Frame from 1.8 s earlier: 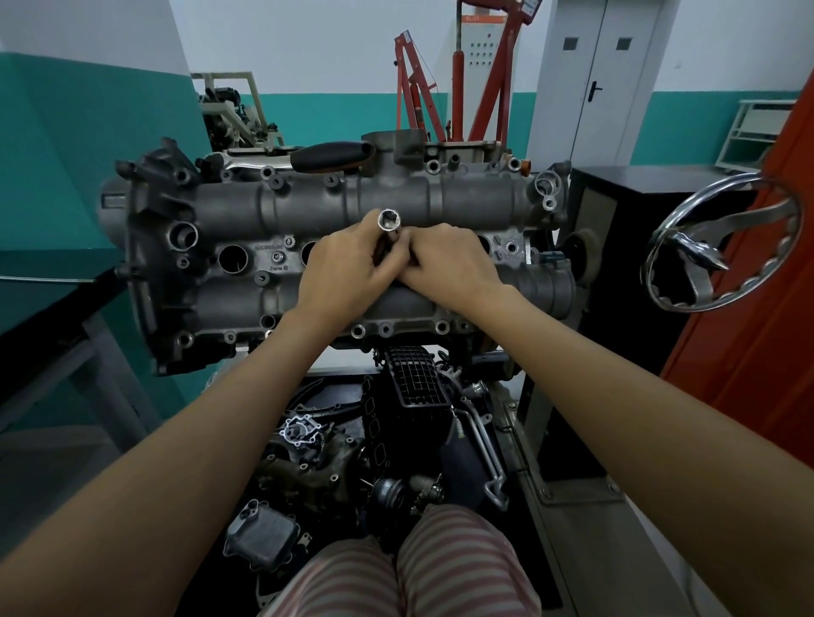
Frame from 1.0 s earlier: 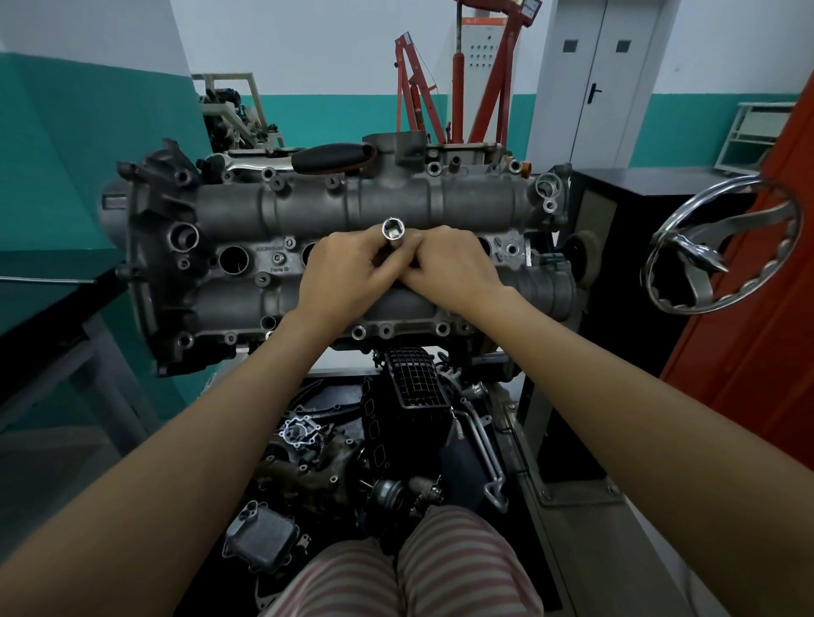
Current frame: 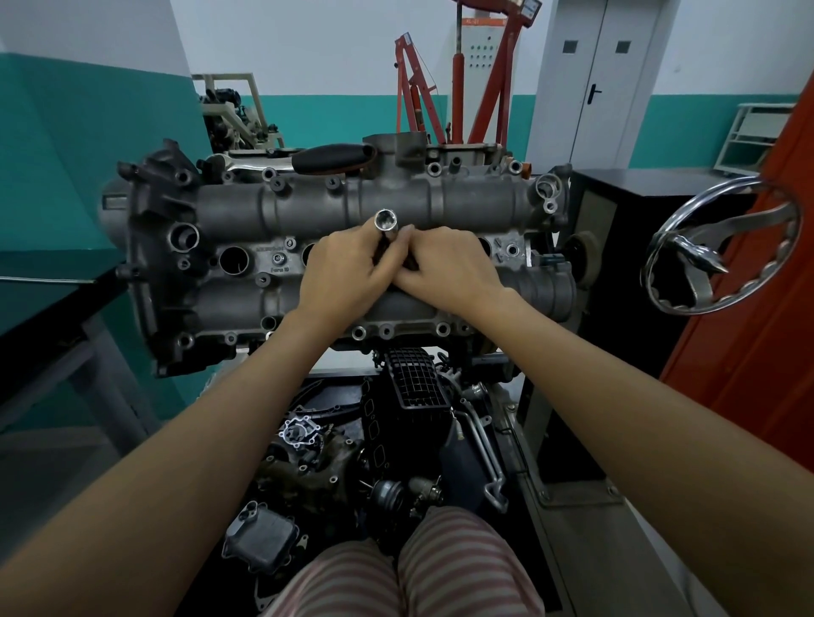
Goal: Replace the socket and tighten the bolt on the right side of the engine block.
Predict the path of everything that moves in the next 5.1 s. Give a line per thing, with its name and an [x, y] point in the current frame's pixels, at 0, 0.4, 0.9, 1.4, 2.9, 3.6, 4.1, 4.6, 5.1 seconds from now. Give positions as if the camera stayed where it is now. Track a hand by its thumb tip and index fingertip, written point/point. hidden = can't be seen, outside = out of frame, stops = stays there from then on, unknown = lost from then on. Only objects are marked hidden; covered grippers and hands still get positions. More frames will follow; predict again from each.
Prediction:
chrome socket extension bar: [387, 225] [393, 228] [392, 235] [393, 233] [391, 234] [393, 233] [397, 236] stops
left hand: [409, 230]/[378, 263] [405, 240]/[391, 250] [412, 237]/[385, 258] [412, 235]/[378, 271] [410, 235]/[384, 267] [412, 234]/[389, 260] [410, 238]/[388, 261] [413, 235]/[388, 259] [409, 239]/[390, 254]
right hand: [384, 251]/[407, 258] [392, 248]/[402, 231] [388, 253]/[403, 246] [390, 251]/[410, 262] [389, 255]/[407, 267] [392, 251]/[403, 257] [397, 254]/[404, 261] [392, 252]/[400, 251] [391, 253]/[396, 245]

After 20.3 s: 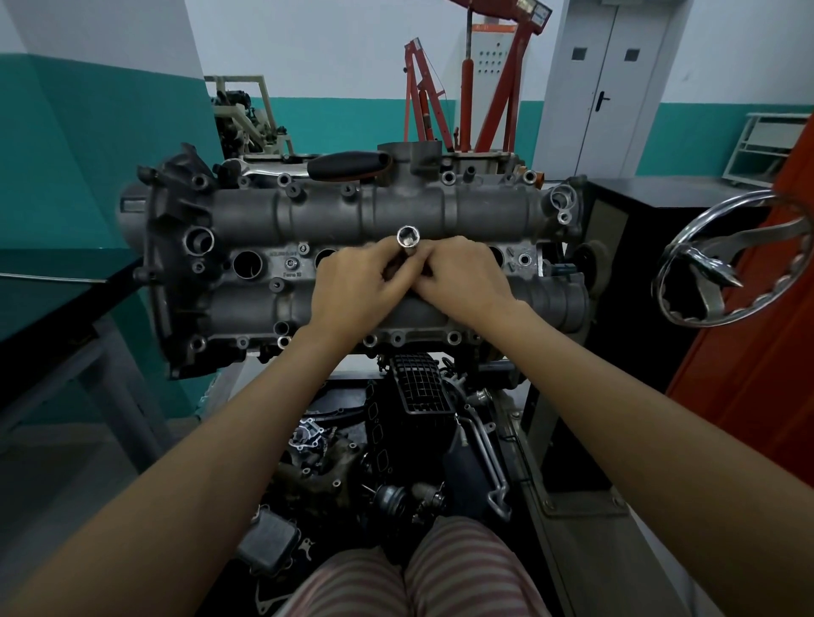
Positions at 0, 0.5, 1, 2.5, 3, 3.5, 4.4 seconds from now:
left hand: [423, 244]/[398, 268] [425, 244]/[399, 268] [427, 245]/[399, 270] [407, 240]/[390, 252] [357, 271]/[374, 270] [402, 227]/[417, 224] [433, 203]/[434, 193]
right hand: [399, 259]/[409, 258] [400, 257]/[416, 262] [400, 260]/[409, 253] [402, 260]/[420, 249] [432, 210]/[412, 214] [420, 197]/[399, 199] [425, 215]/[415, 208]

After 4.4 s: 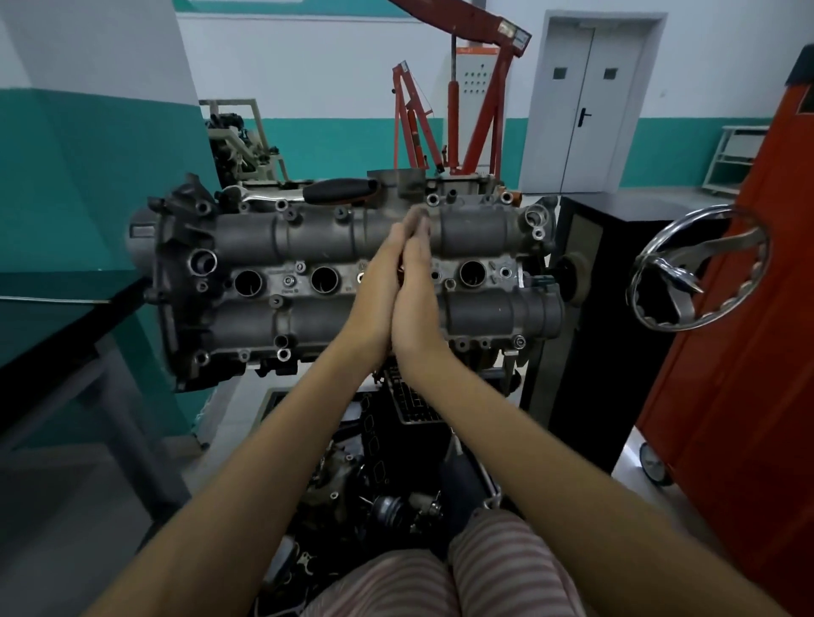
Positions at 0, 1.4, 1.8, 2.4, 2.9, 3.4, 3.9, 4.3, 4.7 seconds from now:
left hand: [417, 226]/[419, 215] [392, 260]/[410, 247] unknown
right hand: [411, 236]/[403, 228] [405, 211]/[386, 198] unknown

